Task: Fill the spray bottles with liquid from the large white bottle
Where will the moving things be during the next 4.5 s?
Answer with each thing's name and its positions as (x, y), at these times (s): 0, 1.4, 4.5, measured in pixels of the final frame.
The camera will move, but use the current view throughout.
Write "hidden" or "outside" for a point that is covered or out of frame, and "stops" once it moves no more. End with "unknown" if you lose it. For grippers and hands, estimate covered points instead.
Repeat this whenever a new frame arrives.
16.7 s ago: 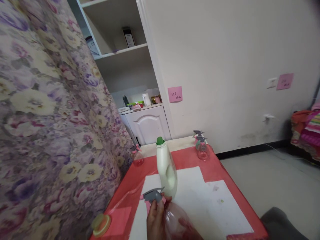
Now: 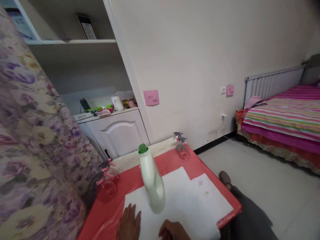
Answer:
clear pink spray bottle body: (184, 152) (184, 152) (188, 162)
grey and pink spray head: (182, 141) (182, 141) (185, 147)

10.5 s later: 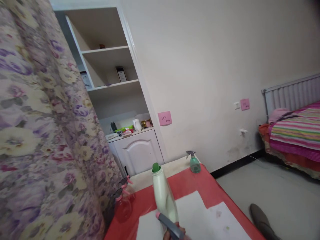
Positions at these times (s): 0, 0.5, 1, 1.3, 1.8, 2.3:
grey and pink spray head: hidden (163, 230) (163, 231) (159, 232) (147, 230) (130, 225)

